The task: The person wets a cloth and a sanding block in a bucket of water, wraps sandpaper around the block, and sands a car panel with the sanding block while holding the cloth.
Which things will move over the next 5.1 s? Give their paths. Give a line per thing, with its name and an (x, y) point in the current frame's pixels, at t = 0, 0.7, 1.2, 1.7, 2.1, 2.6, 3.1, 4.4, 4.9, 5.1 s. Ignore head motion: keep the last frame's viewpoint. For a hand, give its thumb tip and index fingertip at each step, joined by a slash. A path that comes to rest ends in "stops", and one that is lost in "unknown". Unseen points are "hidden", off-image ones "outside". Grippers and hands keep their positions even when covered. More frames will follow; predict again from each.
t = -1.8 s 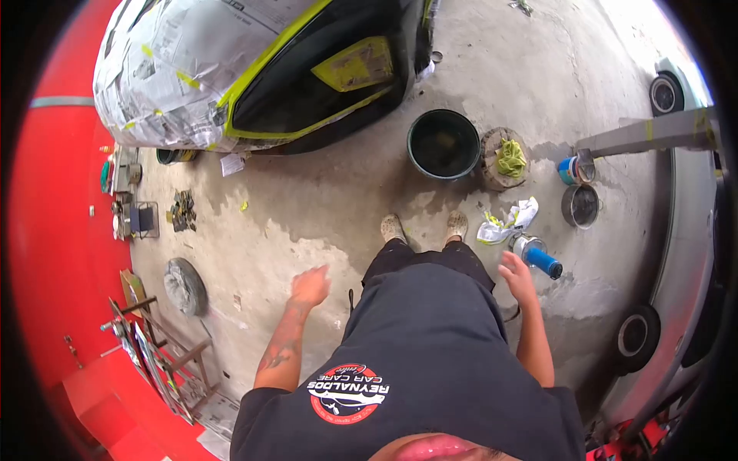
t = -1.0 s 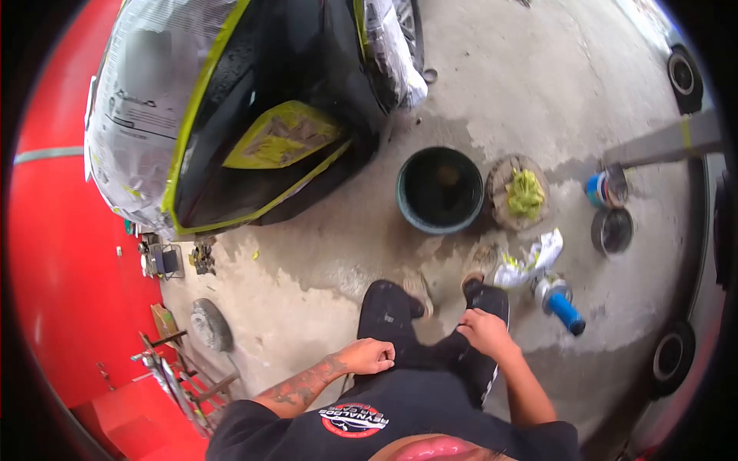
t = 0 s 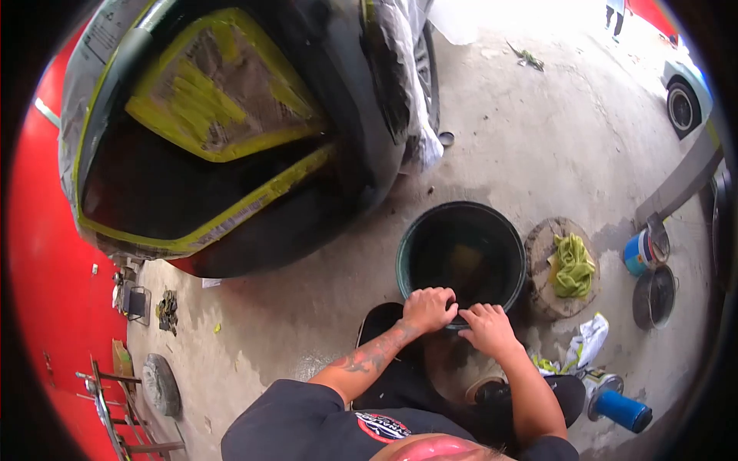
yellow-green cloth: (572, 266) (572, 266) (580, 255) (460, 271) (457, 284) (449, 292) (445, 296) (442, 312) stops
green sanding block with yellow sandpaper: hidden hidden (574, 275) (574, 275) (574, 275) (574, 270) (573, 265) (448, 284) stops
left hand: (456, 306)/(450, 300) (457, 304)/(452, 298) (457, 302)/(454, 295) (451, 254)/(459, 241) (446, 288)/(450, 274) (446, 288)/(449, 273) (444, 289)/(449, 274) (422, 276)/(443, 267) (429, 273)/(437, 258) (429, 275)/(435, 258)
right hand: (462, 335)/(465, 317) (542, 273)/(554, 256) (601, 252)/(607, 246) (521, 252)/(531, 224) (566, 266)/(593, 269) (567, 269)/(599, 270) (571, 262)/(595, 258) (447, 287)/(449, 275) (442, 296)/(448, 273) (442, 294)/(450, 273)

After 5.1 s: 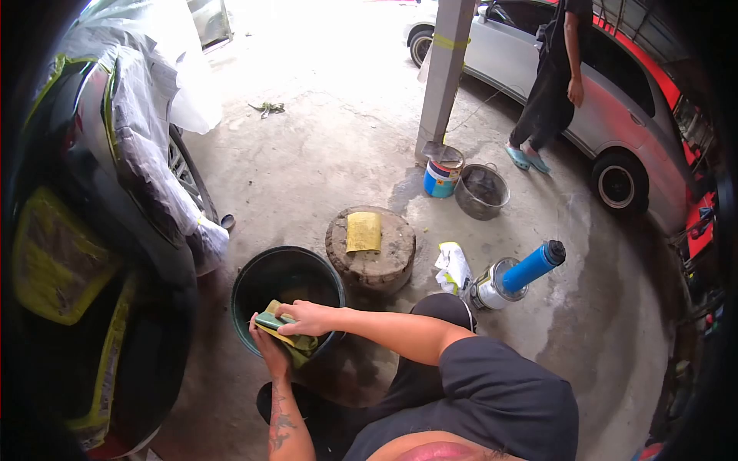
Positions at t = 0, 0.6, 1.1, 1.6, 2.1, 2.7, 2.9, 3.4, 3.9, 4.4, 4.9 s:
green sanding block with yellow sandpaper: (272, 320) (273, 318) (270, 316) (269, 316) (264, 316) (261, 319) (268, 324) (256, 324) (261, 322) (266, 318) (267, 313)
right hand: (280, 333)/(277, 315) (283, 329)/(279, 314) (282, 328)/(278, 315) (283, 327)/(278, 316) (276, 331)/(271, 317) (278, 328)/(272, 318) (282, 317)/(276, 309) (274, 331)/(274, 319) (281, 334)/(271, 314) (285, 333)/(274, 312) (286, 329)/(275, 311)

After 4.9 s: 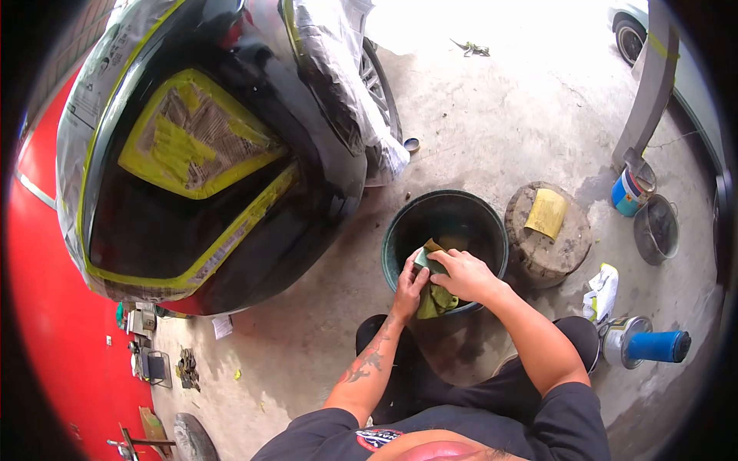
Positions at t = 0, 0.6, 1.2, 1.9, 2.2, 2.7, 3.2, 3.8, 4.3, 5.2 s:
yellow-green cloth: (437, 300) (436, 299) (436, 290) (447, 270) (452, 262) (458, 249) (445, 246) (433, 270) (430, 262) (392, 263)
green sanding block with yellow sandpaper: (427, 258) (425, 263) (437, 249) (478, 229) (491, 238) (499, 217) hidden hidden hidden (459, 247)
left hand: (427, 268)/(423, 247) (425, 268)/(423, 251) (432, 272)/(424, 248) (473, 263)/(466, 254) (460, 293)/(453, 286) (462, 242)/(463, 238) (450, 239)/(446, 228) (436, 284)/(426, 262) (437, 280)/(421, 257) (401, 276)/(378, 254)
right hand: (434, 279)/(432, 256) (433, 280)/(431, 259) (444, 268)/(441, 245) (487, 252)/(486, 223) (498, 260)/(498, 233) (503, 235)/(505, 212) (461, 258)/(458, 231) (458, 275)/(454, 256) (466, 236)/(466, 230) (454, 254)/(458, 244)

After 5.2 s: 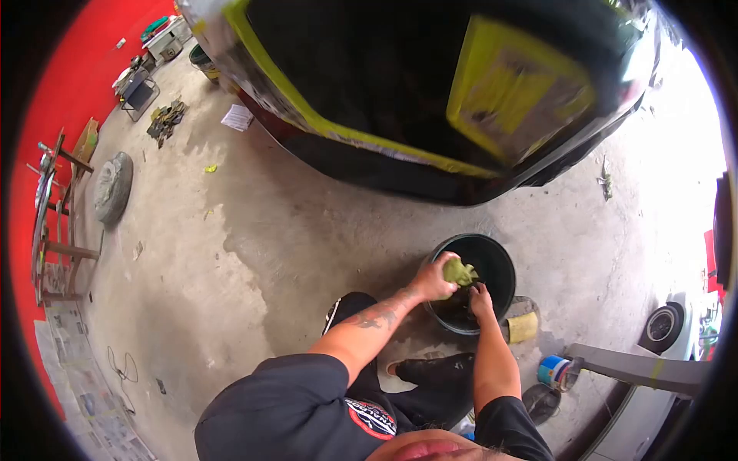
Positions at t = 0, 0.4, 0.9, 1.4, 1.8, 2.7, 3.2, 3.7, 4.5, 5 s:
yellow-green cloth: (458, 273) (267, 308) (165, 316) outside (558, 25) outside hidden hidden outside outside
green sanding block with yellow sandpaper: (475, 288) (532, 371) outside (506, 400) (501, 390) (626, 238) outside (561, 8) (611, 20) (622, 31)
left hand: (454, 286)/(456, 258) (273, 316)/(263, 290) (167, 305)/(172, 291) (471, 30)/outside (546, 46)/outside outside unknown
right hand: (470, 289)/(476, 284) (538, 355)/(533, 357) (469, 459)/(468, 456) (522, 382)/(519, 378) (519, 371)/(513, 368) (617, 223)/(628, 222) (489, 4)/outside outside (576, 7)/(607, 14) (575, 11)/(609, 21)

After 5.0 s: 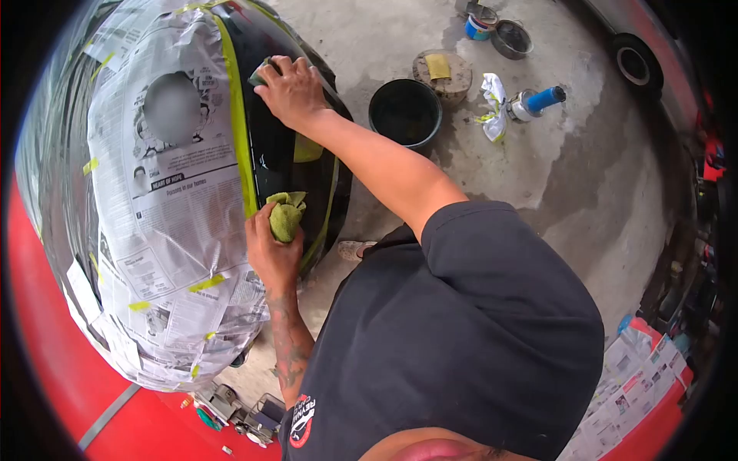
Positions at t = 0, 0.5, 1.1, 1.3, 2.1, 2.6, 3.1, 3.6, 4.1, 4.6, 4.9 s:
yellow-green cloth: (286, 216) (285, 212) (285, 211) (286, 212) (287, 212) (288, 212) (287, 212) (285, 213) (259, 207) (248, 160) (263, 192)
green sanding block with yellow sandpaper: (264, 73) (264, 80) (261, 131) (249, 72) (274, 124) (261, 111) (264, 102) (255, 99) (269, 86) (286, 105) (299, 162)
left hand: (294, 227)/(275, 204) (293, 224)/(271, 201) (292, 225)/(271, 201) (292, 225)/(271, 201) (296, 225)/(274, 200) (293, 224)/(274, 199) (295, 225)/(275, 199) (292, 224)/(273, 202) (270, 216)/(249, 195) (261, 168)/(241, 148) (276, 197)/(253, 180)
right hand: (262, 105)/(263, 84) (265, 109)/(263, 92) (263, 144)/(254, 129) (252, 94)/(248, 76) (277, 141)/(272, 121) (265, 132)/(262, 112) (265, 122)/(264, 103) (258, 120)/(254, 100) (268, 108)/(270, 89) (283, 131)/(285, 110) (290, 178)/(291, 157)

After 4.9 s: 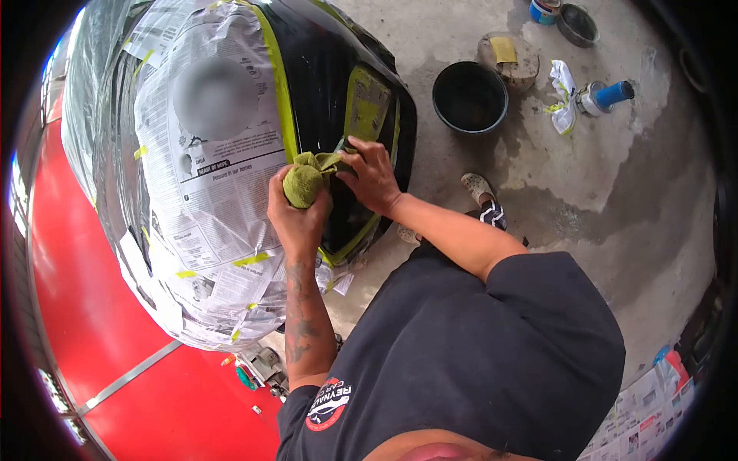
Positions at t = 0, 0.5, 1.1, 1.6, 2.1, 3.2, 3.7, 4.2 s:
yellow-green cloth: (306, 180) (315, 196) (323, 199) (321, 200) (321, 200) (319, 196) (288, 171) (304, 200)
green sanding block with yellow sandpaper: (347, 149) (342, 140) (354, 126) (356, 125) (339, 139) (343, 98) (329, 115) (319, 139)
left hand: (319, 185)/(296, 168) (327, 202)/(305, 185) (334, 206)/(312, 189) (334, 206)/(312, 189) (334, 206)/(312, 189) (330, 204)/(312, 184) (302, 175)/(280, 157) (315, 206)/(291, 189)
right hand: (339, 163)/(338, 144) (340, 156)/(341, 135) (349, 141)/(347, 115) (348, 139)/(350, 113) (340, 152)/(342, 128) (341, 120)/(346, 98) (331, 138)/(328, 115) (326, 152)/(315, 132)

